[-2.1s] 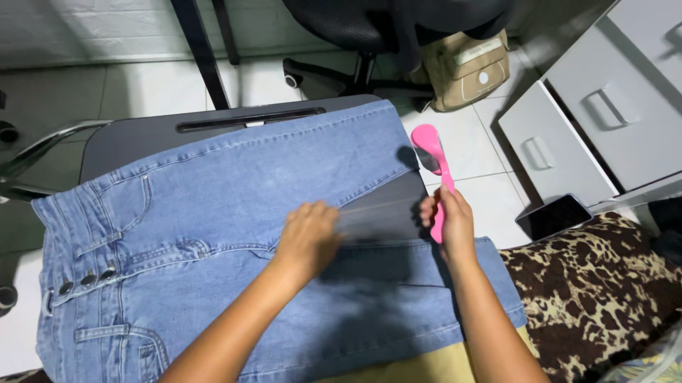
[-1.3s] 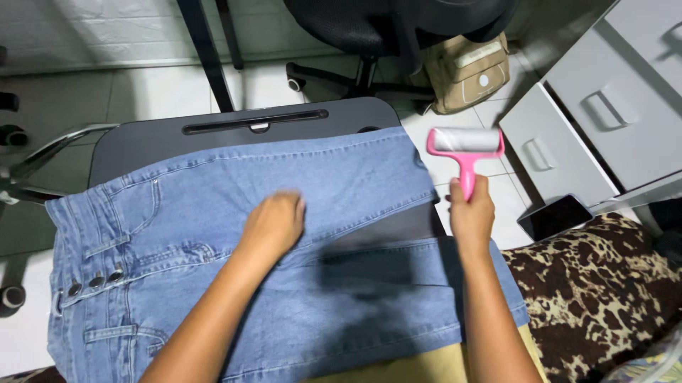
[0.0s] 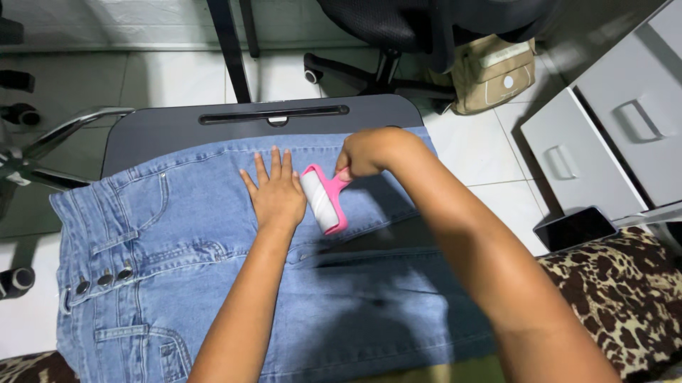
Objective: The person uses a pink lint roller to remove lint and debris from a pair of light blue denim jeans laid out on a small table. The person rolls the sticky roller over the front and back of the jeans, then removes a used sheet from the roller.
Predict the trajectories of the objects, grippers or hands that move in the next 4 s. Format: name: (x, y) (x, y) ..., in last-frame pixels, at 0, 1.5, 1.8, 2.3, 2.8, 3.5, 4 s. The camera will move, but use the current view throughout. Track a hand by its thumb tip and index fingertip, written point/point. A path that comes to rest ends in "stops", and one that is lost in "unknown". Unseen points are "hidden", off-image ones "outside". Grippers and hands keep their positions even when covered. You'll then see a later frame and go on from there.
pink lint roller: (325, 197) (408, 185) (435, 180) (451, 182) (381, 197) (351, 206) (421, 192)
right hand: (346, 179)/(340, 173) (429, 176)/(427, 165) (458, 168)/(454, 161) (475, 170)/(472, 164) (409, 184)/(398, 178) (377, 193)/(368, 186) (448, 181)/(443, 178)

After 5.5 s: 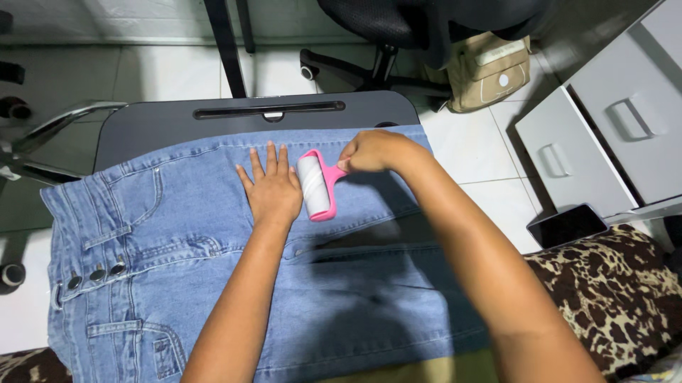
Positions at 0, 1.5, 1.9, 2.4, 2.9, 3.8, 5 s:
pink lint roller: (320, 183) (317, 149) (292, 149) (395, 143) (479, 145) (347, 147) (406, 174)
left hand: (293, 170)/(282, 146) (284, 158)/(262, 141) (279, 156)/(259, 142) (283, 157)/(260, 143) (294, 169)/(271, 146) (304, 169)/(294, 148) (346, 152)/(340, 129)
right hand: (348, 168)/(345, 163) (332, 136)/(341, 134) (315, 138)/(318, 134) (419, 130)/(427, 132) (476, 130)/(498, 121) (356, 173)/(356, 153) (415, 201)/(415, 180)

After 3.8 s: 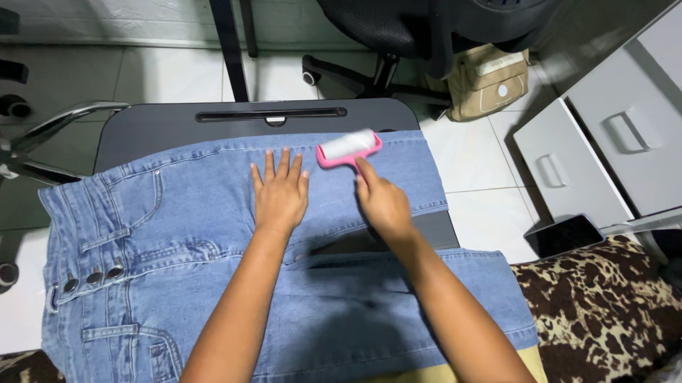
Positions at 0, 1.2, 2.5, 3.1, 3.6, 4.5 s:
pink lint roller: (351, 153) (409, 182) (393, 150) (431, 220) (417, 152) (427, 174)
left hand: (307, 175)/(298, 154) (349, 158)/(344, 136) stops
right hand: (359, 180)/(359, 160) (417, 209)/(418, 188) (400, 179)/(404, 159) (455, 241)/(451, 219) (425, 179)/(426, 161) (439, 203)/(441, 182)

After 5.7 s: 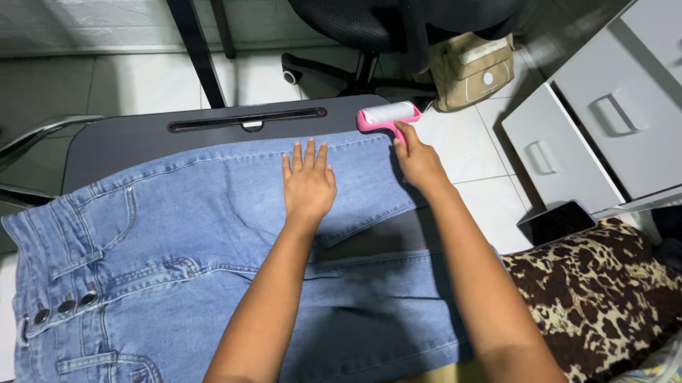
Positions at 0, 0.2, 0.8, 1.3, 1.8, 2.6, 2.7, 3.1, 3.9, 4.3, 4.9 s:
pink lint roller: (389, 120) (398, 134) (441, 210) (426, 163) (412, 128) (436, 198) (431, 184) (409, 128) (438, 206) (513, 242) (516, 259)
light blue denim jeans: (248, 267) (248, 267) (248, 267) (248, 267) (248, 267) (248, 267) (248, 267) (248, 267) (248, 267) (257, 266) (268, 264)
left hand: (329, 167)/(322, 144) (330, 168)/(323, 144) (329, 168)/(322, 144) (330, 168)/(323, 144) (329, 167)/(323, 144) (329, 167)/(323, 144) (329, 168)/(322, 144) (328, 168)/(322, 144) (328, 168)/(322, 145) (356, 163)/(349, 132) (328, 179)/(314, 155)
right hand: (397, 142)/(398, 126) (408, 157)/(408, 140) (462, 240)/(460, 216) (437, 187)/(439, 168) (416, 148)/(419, 131) (448, 228)/(451, 204) (441, 213)/(444, 190) (414, 150)/(418, 132) (449, 241)/(453, 215) (523, 290)/(527, 268) (530, 309)/(528, 289)

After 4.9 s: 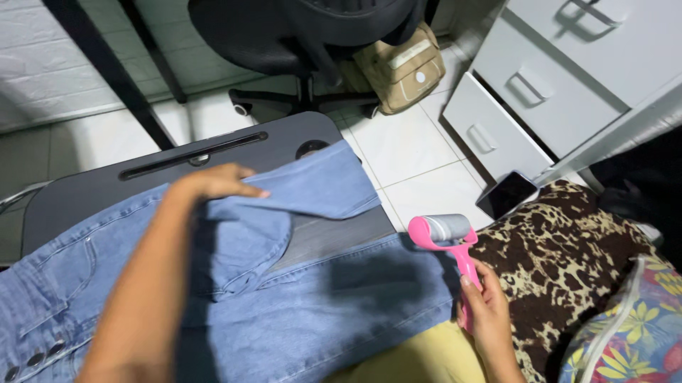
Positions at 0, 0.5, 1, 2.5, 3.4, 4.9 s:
pink lint roller: (447, 237) (355, 204) (303, 212) (261, 268) (252, 255) (288, 238)
light blue denim jeans: (218, 292) (215, 294) (199, 310) (190, 314) stops
left hand: (264, 198)/(252, 178) (242, 262)/(215, 248) (176, 318)/(165, 313) (208, 269)/(191, 241) (204, 267)/(186, 238) (245, 236)/(226, 212)
right hand: (464, 281)/(463, 263) (368, 246)/(377, 212) (322, 243)/(319, 218) (285, 295)/(276, 265) (276, 285)/(267, 255) (311, 268)/(305, 238)

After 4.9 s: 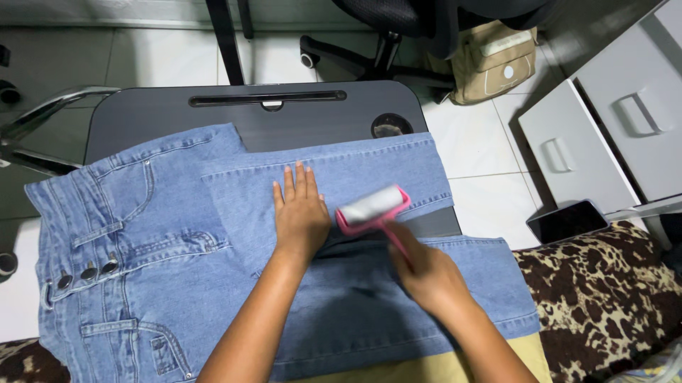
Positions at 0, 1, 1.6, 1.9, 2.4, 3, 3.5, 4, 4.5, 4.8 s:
pink lint roller: (374, 213) (357, 190) (428, 221) (403, 227) (359, 156) (399, 222) (358, 152) (396, 218) (420, 208) (394, 167)
left hand: (320, 197)/(306, 168) (309, 201)/(292, 163) (362, 191)/(347, 161) (341, 202)/(328, 173) (339, 202)/(323, 173) (335, 203)/(321, 172) (336, 202)/(322, 172) (334, 202)/(320, 171) (363, 184)/(350, 155) (360, 186)/(347, 158)
right hand: (393, 250)/(390, 217) (373, 221)/(370, 195) (440, 269)/(445, 228) (425, 264)/(423, 229) (371, 179)/(369, 159) (418, 257)/(414, 226) (370, 178)/(368, 157) (415, 256)/(412, 225) (435, 237)/(432, 212) (407, 192)/(406, 171)

